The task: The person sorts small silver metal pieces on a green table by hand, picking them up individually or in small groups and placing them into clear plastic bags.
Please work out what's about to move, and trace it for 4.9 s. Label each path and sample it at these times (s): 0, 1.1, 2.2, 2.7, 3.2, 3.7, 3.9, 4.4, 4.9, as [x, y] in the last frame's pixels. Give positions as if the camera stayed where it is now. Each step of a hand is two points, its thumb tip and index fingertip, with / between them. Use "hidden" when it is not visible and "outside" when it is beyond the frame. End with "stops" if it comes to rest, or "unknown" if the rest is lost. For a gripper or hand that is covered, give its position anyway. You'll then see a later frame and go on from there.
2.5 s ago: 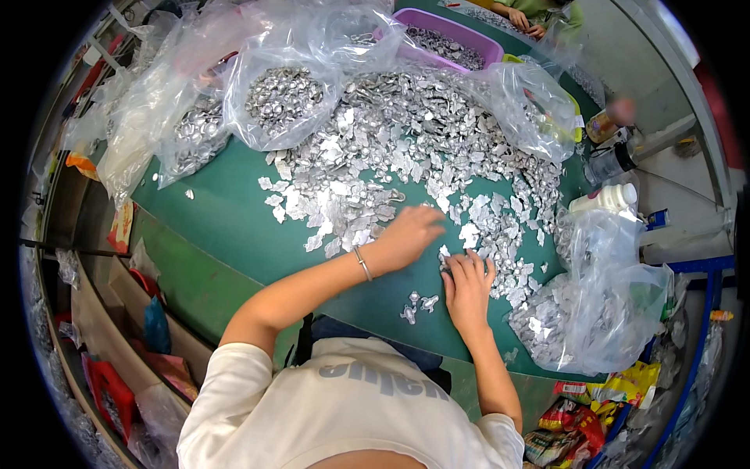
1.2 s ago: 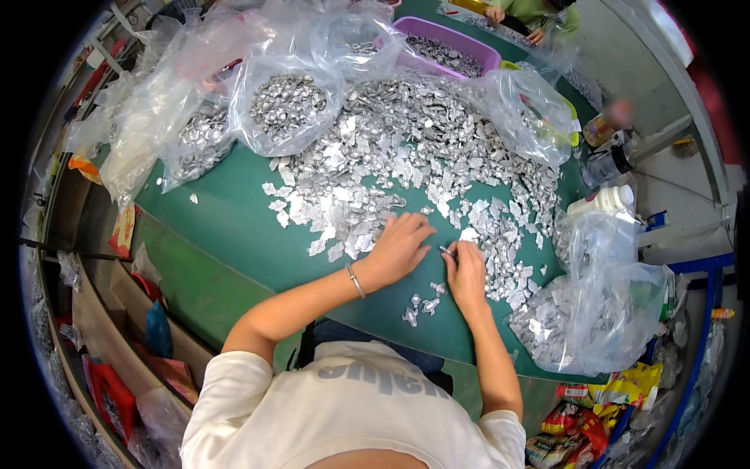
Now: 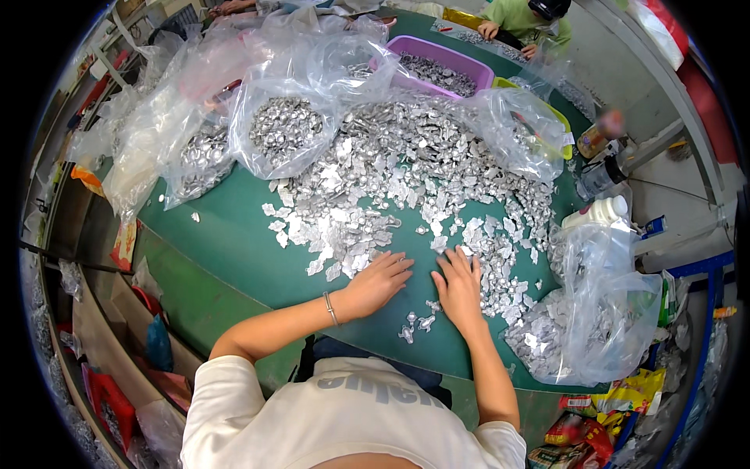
handful of small silver metal pieces: hidden [400, 276] [389, 276] [374, 290] [363, 306] [347, 330] [342, 339] [328, 360] [267, 107]
left hand: [402, 287]/[410, 274] [384, 284]/[400, 248] [369, 305]/[380, 287] [349, 357]/[363, 362] [350, 319]/[379, 344] [343, 312]/[370, 335] [345, 318]/[363, 329] [343, 344]/[348, 357] [277, 105]/[278, 96]
right hand: [441, 269]/[446, 253] [416, 282]/[415, 253] [388, 292]/[400, 260] [364, 305]/[377, 274] [356, 318]/[368, 287] [347, 333]/[342, 310] [344, 358]/[334, 343] [383, 324]/[376, 319] [435, 304]/[432, 298]

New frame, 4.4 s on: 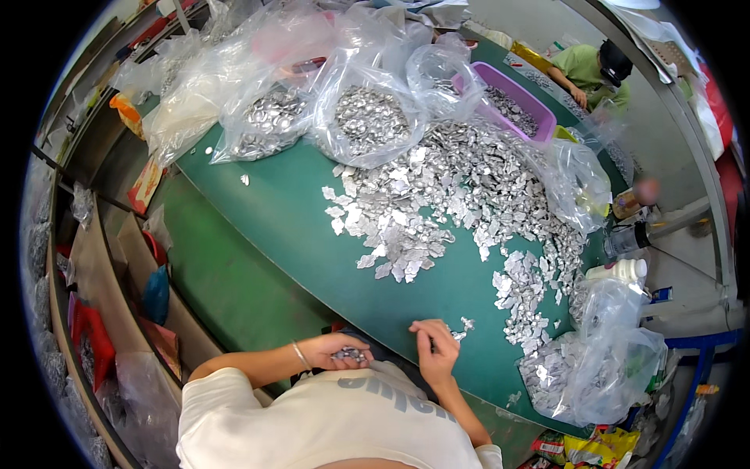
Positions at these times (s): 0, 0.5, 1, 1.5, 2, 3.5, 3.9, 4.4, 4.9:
handful of small silver metal pieces: [349, 354] [358, 93] hidden hidden hidden hidden hidden hidden hidden
left hand: [368, 341]/[370, 355] [370, 95]/[369, 86] [438, 258]/[452, 238] [467, 235]/[479, 216] [456, 258]/[469, 239] [420, 271]/[429, 268] [397, 266]/[406, 257] [423, 307]/[432, 291] [425, 319]/[434, 300]
right hand: [419, 330]/[414, 324] [469, 321]/[467, 315] [495, 228]/[512, 214] [464, 251]/[481, 228] [454, 283]/[467, 260] [445, 293]/[453, 275] [429, 299]/[429, 286] [456, 281]/[457, 271] [457, 300]/[461, 291]

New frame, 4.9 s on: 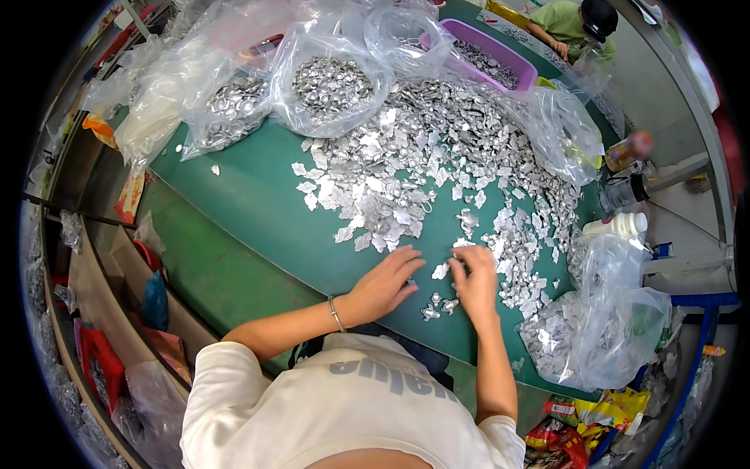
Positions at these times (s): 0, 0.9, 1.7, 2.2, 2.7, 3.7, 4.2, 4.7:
handful of small silver metal pieces: hidden [388, 279] [361, 328] [362, 327] [364, 329] stops
left hand: [413, 290]/[420, 269] [374, 338]/[382, 346] [370, 314]/[377, 322] [370, 312]/[385, 321] [374, 312]/[391, 324] [375, 311]/[398, 324] [377, 308]/[400, 321] [378, 306]/[402, 321]
right hand: [445, 267]/[448, 257] [391, 291]/[395, 263] [410, 276]/[408, 256] [415, 241]/[424, 221] [410, 279]/[419, 255] [414, 246]/[413, 244] [409, 203]/[415, 199] [393, 299]/[392, 275]

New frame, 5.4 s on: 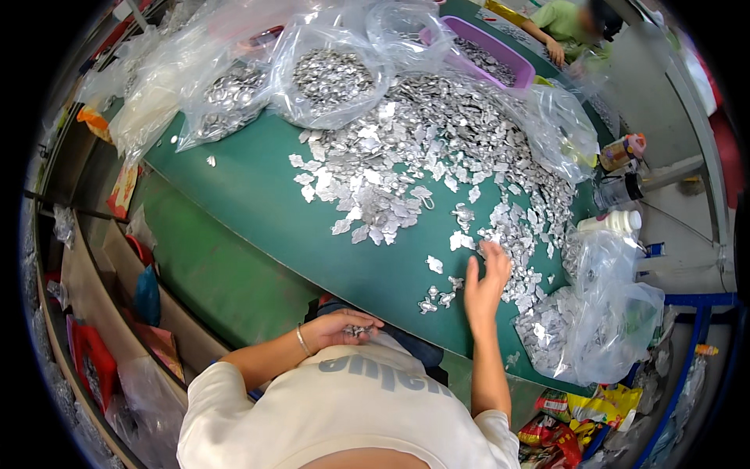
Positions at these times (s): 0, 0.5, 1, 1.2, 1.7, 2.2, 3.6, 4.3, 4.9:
handful of small silver metal pieces: [357, 332] [423, 288] [440, 272] [441, 271] [441, 270] [446, 265] [459, 272] stops
left hand: [372, 319]/[378, 325] [436, 274]/[446, 276] [452, 255]/[460, 256] [453, 256]/[462, 253] [453, 256]/[461, 251] [458, 249]/[463, 252] [473, 259]/[479, 261] stops
right hand: [470, 263]/[474, 247] [478, 246]/[485, 243] [490, 235]/[496, 232] [485, 231]/[490, 227] [480, 229]/[484, 228] [475, 239]/[483, 231] [497, 277]/[509, 268] [499, 275]/[503, 271] [522, 267]/[532, 260]

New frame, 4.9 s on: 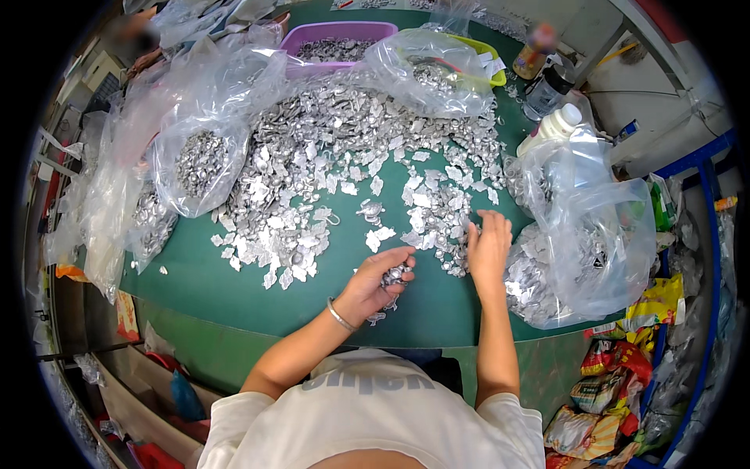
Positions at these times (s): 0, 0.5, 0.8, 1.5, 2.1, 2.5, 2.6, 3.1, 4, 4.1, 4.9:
handful of small silver metal pieces: [394, 276] [346, 284] [333, 302] [346, 312] [320, 282] [298, 265] [303, 268] [321, 286] [203, 165] [201, 165] [313, 275]
left hand: [402, 253]/[414, 251] [338, 263]/[352, 250] [330, 277]/[346, 268] [337, 292]/[358, 281] [308, 261]/[325, 254] [275, 245]/[301, 230] [283, 246]/[307, 232] [311, 263]/[330, 247] [188, 160]/[194, 146] [185, 158]/[191, 144] [288, 247]/[327, 230]
right hand: [469, 228]/[477, 215] [415, 275]/[410, 266] [415, 288]/[399, 274] [376, 291]/[379, 285] [395, 285]/[391, 283] [386, 285]/[379, 282] [383, 285]/[378, 280] [326, 288]/[315, 273] [375, 279]/[368, 277] [374, 280]/[368, 278] [341, 268]/[334, 253]

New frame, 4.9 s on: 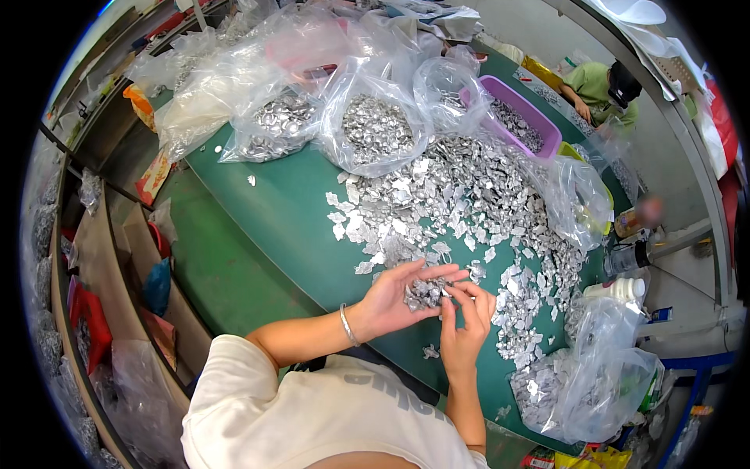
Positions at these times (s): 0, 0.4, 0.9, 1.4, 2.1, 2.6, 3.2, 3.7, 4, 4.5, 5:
handful of small silver metal pieces: [425, 293] [425, 297] [421, 302] [423, 301] [355, 112] hidden hidden hidden hidden hidden hidden
loose patch of flat silver pieces: hidden [519, 300] [519, 300] [519, 300] [519, 300] [519, 300] [519, 300] [511, 300] [495, 295] [471, 302] [457, 275]
left hand: [423, 259]/[457, 268] [421, 264]/[454, 271] [419, 268]/[451, 277] [420, 275]/[449, 276] [360, 84]/[368, 76] [404, 354]/[416, 349] [428, 362]/[441, 349] [478, 307]/[500, 292] [477, 278]/[492, 265] [453, 265]/[476, 257] [436, 294]/[457, 284]
right hand: [447, 302]/[453, 288] [471, 299]/[468, 287] [463, 298]/[454, 288] [460, 298]/[456, 290] [470, 318]/[468, 308] [459, 358]/[465, 341] [496, 334]/[510, 321] [503, 323]/[521, 312] [467, 315]/[486, 299] [517, 307]/[528, 305] [470, 347]/[477, 340]

